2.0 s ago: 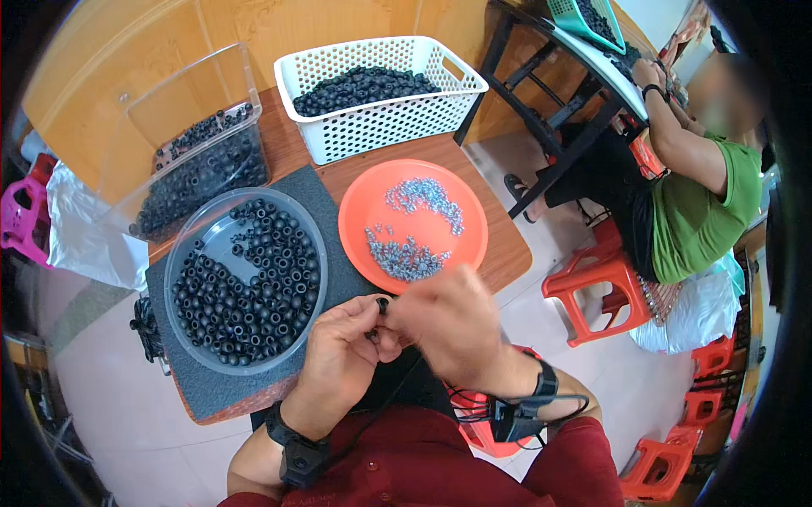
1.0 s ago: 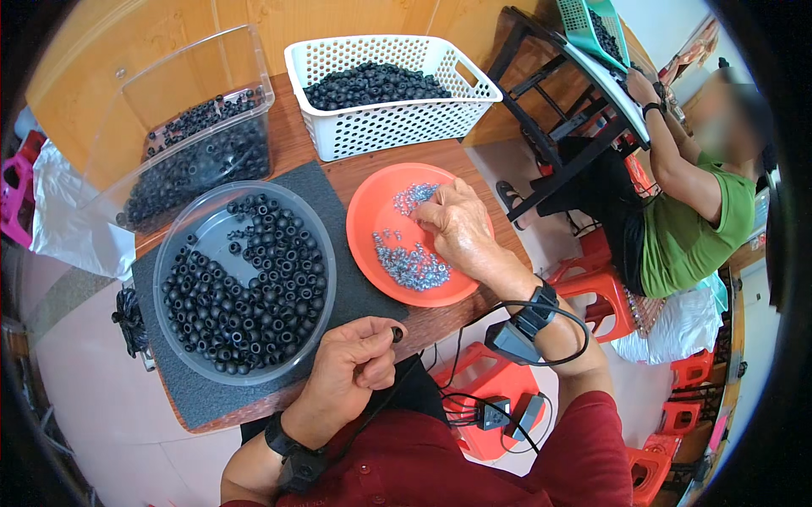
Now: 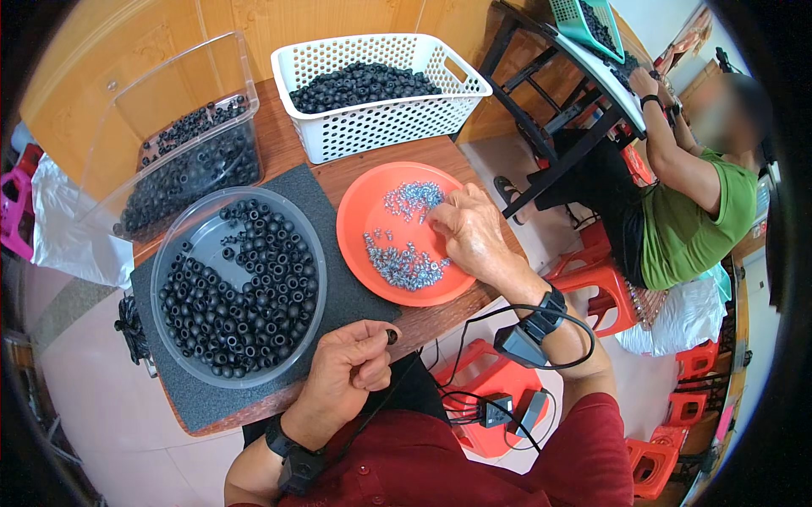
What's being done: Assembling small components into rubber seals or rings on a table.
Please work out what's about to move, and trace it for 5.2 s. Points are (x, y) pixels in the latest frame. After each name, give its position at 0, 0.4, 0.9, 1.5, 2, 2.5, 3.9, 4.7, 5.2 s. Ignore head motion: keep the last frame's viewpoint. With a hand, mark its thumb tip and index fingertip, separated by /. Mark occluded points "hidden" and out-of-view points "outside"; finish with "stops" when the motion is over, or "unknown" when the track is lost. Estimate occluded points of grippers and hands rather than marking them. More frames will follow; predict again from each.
black round socket bead: (391, 336) (393, 336) hidden hidden (393, 338) hidden (418, 256) (415, 239) (422, 281)
right hand: (441, 226)/(433, 219) (446, 229)/(434, 219) (439, 233)/(431, 223) (436, 233)/(430, 221) (433, 230)/(437, 226) (440, 238)/(430, 228) (432, 275)/(428, 271) (452, 251)/(452, 241) (445, 285)/(444, 274)

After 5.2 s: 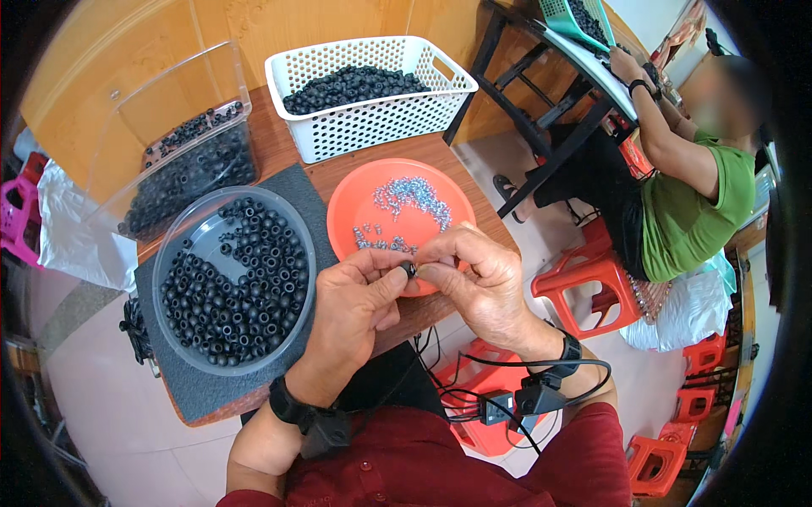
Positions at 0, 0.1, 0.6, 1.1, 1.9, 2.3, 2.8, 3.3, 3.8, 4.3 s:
black round socket bead: (407, 270) (407, 273) (401, 288) (387, 280) (390, 297) (388, 296) (387, 301) (394, 301) (397, 304) (406, 312)
small black insert cap: hidden hidden hidden (377, 307) (392, 313) (393, 312) (396, 311) (399, 311) (403, 317) (418, 313)
tiny silver metal part: (412, 269) (412, 271) (402, 287) hidden hidden hidden hidden hidden hidden hidden
left hand: (401, 269)/(408, 261) (402, 274)/(408, 265) (393, 292)/(403, 283) (371, 278)/(395, 276) (379, 295)/(395, 291) (381, 297)/(391, 288) (385, 304)/(388, 290) (387, 302)/(397, 291) (386, 305)/(398, 294) (403, 315)/(408, 297)
right hand: (428, 273)/(427, 262) (427, 280)/(426, 268) (413, 281)/(416, 285) (408, 318)/(398, 304) (402, 324)/(401, 309) (412, 325)/(403, 305) (401, 322)/(407, 306) (409, 323)/(413, 302) (416, 327)/(413, 311) (425, 322)/(426, 305)

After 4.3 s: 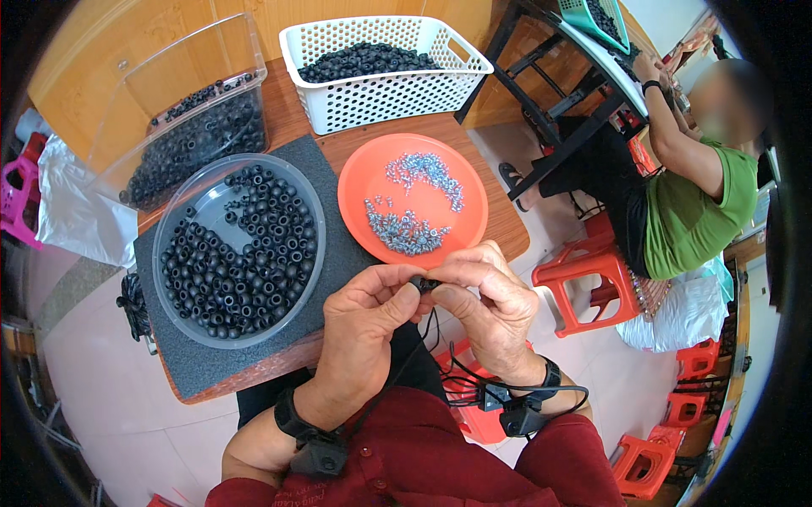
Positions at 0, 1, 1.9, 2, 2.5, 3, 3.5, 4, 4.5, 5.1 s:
black round socket bead: (417, 284) (419, 287) (430, 295) (429, 296) (432, 295) (434, 297) (441, 309) (443, 313) (445, 303) (442, 298)
small black insert cap: (430, 285) (452, 276) (445, 290) (442, 291) (441, 294) (441, 297) (446, 309) (448, 306) (450, 302) hidden
left hand: (414, 287)/(419, 270) (416, 289)/(422, 277) (426, 299)/(431, 281) (428, 301)/(432, 281) (430, 300)/(434, 282) (432, 301)/(434, 284) (434, 309)/(441, 295) (436, 310)/(445, 300) (436, 306)/(446, 298) (433, 292)/(443, 286)
right hand: (436, 295)/(439, 277) (466, 273)/(454, 265) (456, 291)/(448, 280) (454, 295)/(449, 284) (450, 299)/(452, 285) (451, 301)/(452, 288) (455, 312)/(456, 297) (461, 311)/(453, 300) (456, 307)/(456, 286) (436, 312)/(446, 273)

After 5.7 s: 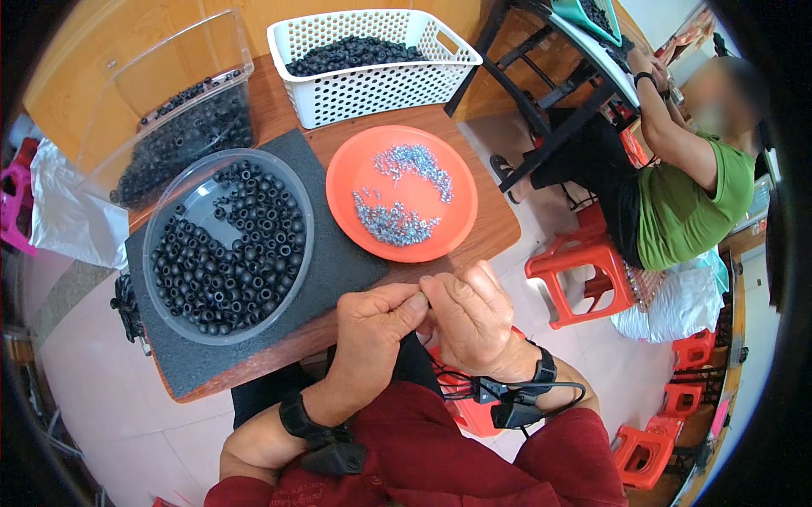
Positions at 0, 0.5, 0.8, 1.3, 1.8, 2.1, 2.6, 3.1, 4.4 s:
black round socket bead: (429, 278) (426, 266) (409, 129) hidden hidden hidden hidden hidden hidden
black round socket bead: hidden hidden hidden hidden hidden (235, 229) (299, 271) (357, 263) (393, 265)
left hand: (426, 296)/(441, 297) (392, 296)/(410, 289) (230, 256)/(239, 251) (227, 234)/(220, 214) (226, 216)/(217, 202) (234, 230)/(238, 223) (286, 268)/(303, 257) (345, 260)/(361, 248) (381, 260)/(396, 263)
right hand: (435, 318)/(433, 279) (421, 279)/(426, 248) (404, 141)/(413, 121) (351, 62)/(358, 24) (381, 184)/(377, 159) (352, 228)/(346, 206) (324, 276)/(315, 254) (372, 265)/(375, 259) (411, 265)/(412, 265)

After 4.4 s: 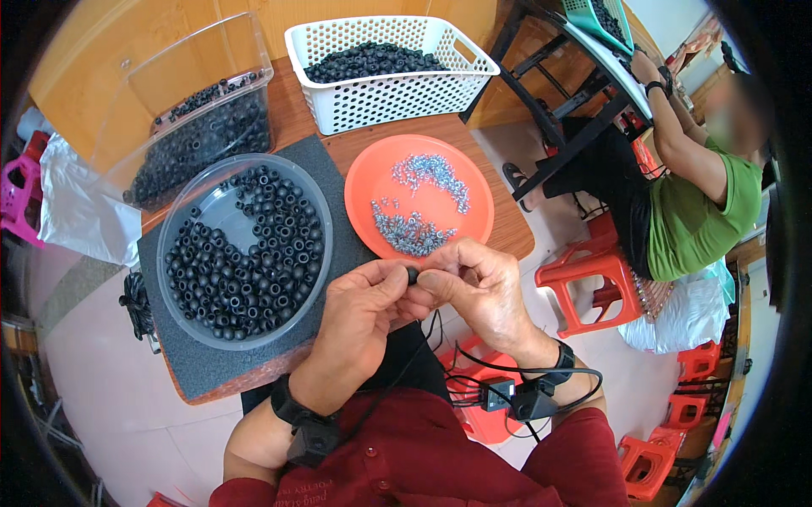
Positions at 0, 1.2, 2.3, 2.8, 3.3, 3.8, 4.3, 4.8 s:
black round socket bead: (411, 274) (399, 293) (398, 291) (399, 291) (390, 307) (300, 316) (233, 321) (233, 315)
left hand: (400, 268)/(414, 271) (396, 292)/(403, 287) (395, 290)/(401, 284) (396, 296)/(400, 280) (387, 312)/(391, 291) (299, 323)/(305, 304) (230, 326)/(236, 310) (228, 318)/(238, 304)
right hand: (429, 274)/(430, 275) (438, 200)/(431, 192) (431, 202)/(431, 194) (418, 297)/(418, 285) (403, 312)/(409, 302) (304, 293)/(317, 297) (259, 204)/(253, 200) (236, 216)/(229, 206)

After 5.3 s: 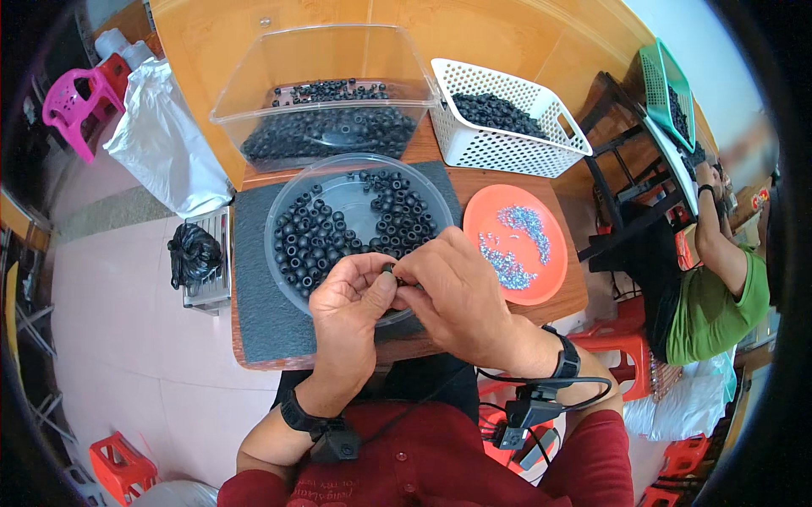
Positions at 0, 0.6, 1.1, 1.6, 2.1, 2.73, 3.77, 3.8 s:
black round socket bead: (388, 270) (440, 288) (468, 303) (486, 311) (503, 324) (513, 318) (530, 256) (535, 236)
small black insert cap: hidden (460, 292) (477, 304) hidden hidden hidden hidden hidden
left hand: (392, 274)/(392, 261) (441, 293)/(441, 277) (469, 309)/(469, 289) (484, 314)/(486, 300) (498, 319)/(502, 315) (507, 312)/(512, 316) (482, 305)/(487, 301) (471, 302)/(476, 297)
right hand: (408, 291)/(406, 277) (466, 303)/(474, 287) (486, 309)/(490, 294) (501, 317)/(504, 300) (510, 332)/(518, 309) (505, 332)/(523, 305) (527, 265)/(538, 247) (533, 246)/(542, 229)

